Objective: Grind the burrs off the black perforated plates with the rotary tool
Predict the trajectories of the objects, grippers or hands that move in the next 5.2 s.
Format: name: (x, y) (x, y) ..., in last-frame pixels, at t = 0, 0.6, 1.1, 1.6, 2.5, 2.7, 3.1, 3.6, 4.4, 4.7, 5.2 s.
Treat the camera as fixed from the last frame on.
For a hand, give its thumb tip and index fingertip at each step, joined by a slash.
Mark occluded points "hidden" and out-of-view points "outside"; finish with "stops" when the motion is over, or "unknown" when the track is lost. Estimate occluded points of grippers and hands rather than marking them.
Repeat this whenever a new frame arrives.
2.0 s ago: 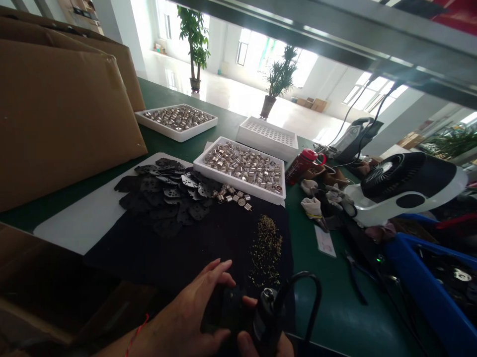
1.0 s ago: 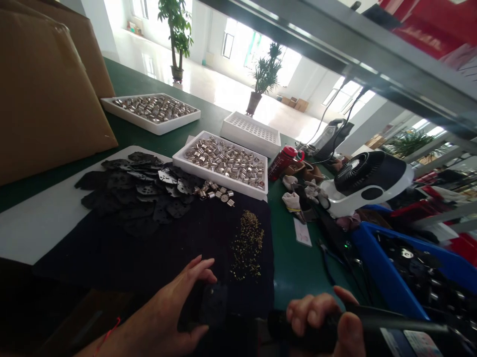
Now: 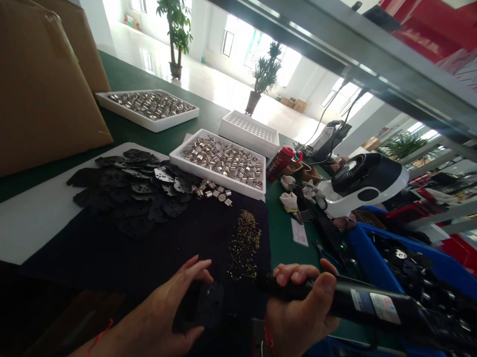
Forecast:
black corded rotary tool: (337, 297) (300, 308) (285, 304) (271, 287) (334, 301) (337, 303) (331, 324) (299, 320) (268, 302) (264, 316) (341, 316)
left hand: (184, 318)/(208, 264) (189, 322)/(210, 267) (189, 323)/(210, 267) (193, 320)/(213, 267) (190, 318)/(208, 269) (190, 317)/(208, 268) (190, 322)/(210, 269) (192, 325)/(212, 271) (194, 324)/(212, 271) (195, 323)/(213, 272) (190, 319)/(209, 270)
right hand: (327, 269)/(323, 261) (291, 290)/(288, 265) (269, 284)/(270, 274) (239, 260)/(244, 268) (323, 274)/(319, 269) (326, 276)/(322, 271) (333, 299)/(322, 287) (288, 298)/(282, 281) (236, 272)/(244, 272) (231, 283)/(242, 282) (326, 288)/(328, 278)

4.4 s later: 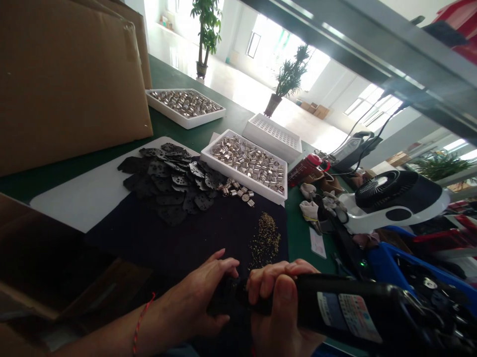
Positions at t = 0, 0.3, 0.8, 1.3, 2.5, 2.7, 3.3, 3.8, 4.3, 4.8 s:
black corded rotary tool: (313, 302) (308, 314) (377, 331) (370, 321) (349, 293) (355, 300) (356, 300) (351, 317) (337, 307) (305, 281)
right hand: (279, 270)/(283, 272) (273, 279)/(282, 280) (361, 301)/(361, 292) (356, 289)/(352, 284) (336, 267)/(331, 264) (341, 271)/(337, 268) (342, 271)/(337, 268) (352, 296)/(336, 284) (328, 280)/(318, 270) (276, 254)/(281, 257)

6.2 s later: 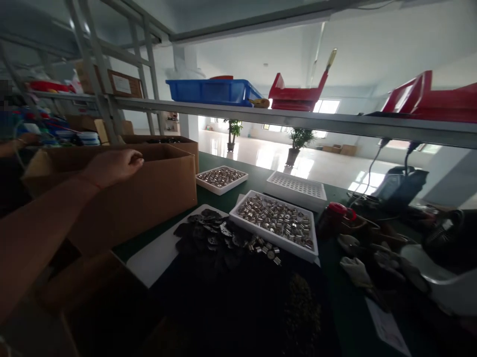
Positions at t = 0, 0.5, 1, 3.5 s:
left hand: (157, 157)/(145, 161) (257, 250)/(256, 249) outside outside/(248, 319)

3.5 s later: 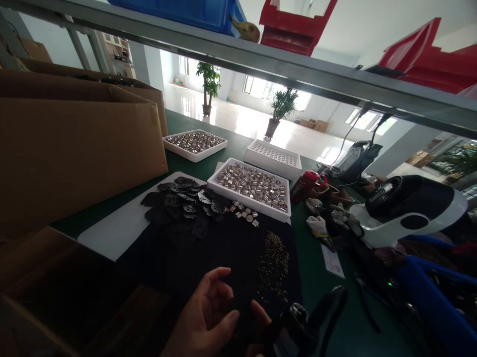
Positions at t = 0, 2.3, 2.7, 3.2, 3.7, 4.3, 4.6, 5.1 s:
black corded rotary tool: hidden hidden (303, 317) (297, 318) (307, 323) (313, 324) outside (370, 343)
left hand: (233, 307)/(228, 275) (220, 333)/(244, 277) stops

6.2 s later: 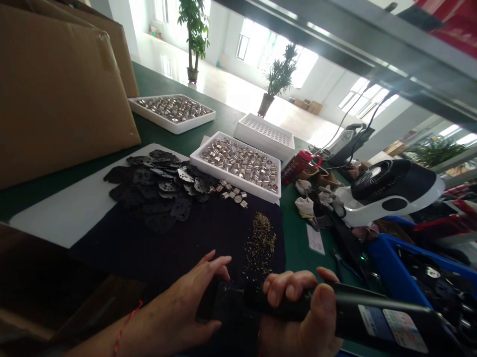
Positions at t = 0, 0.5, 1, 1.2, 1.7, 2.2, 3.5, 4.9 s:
black corded rotary tool: (341, 311) (328, 311) (324, 313) (330, 310) (322, 332) (316, 337) (324, 332) hidden
left hand: (204, 316)/(230, 261) (204, 318)/(232, 262) (206, 319)/(234, 266) (207, 322)/(237, 274) (207, 322)/(236, 294) (206, 323)/(234, 289) (205, 322)/(230, 297) (207, 322)/(232, 288)
right hand: (325, 279)/(320, 272) (310, 279)/(309, 271) (306, 283)/(306, 276) (313, 285)/(309, 276) (339, 344)/(317, 311) (335, 339)/(331, 323) (351, 346)/(331, 316) unknown

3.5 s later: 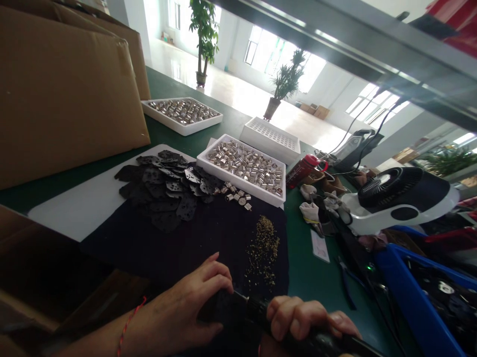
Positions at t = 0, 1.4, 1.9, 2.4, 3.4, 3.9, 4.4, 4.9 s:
black corded rotary tool: (328, 341) hidden (329, 334) (331, 333) (336, 331) (331, 334) (326, 337) (325, 334)

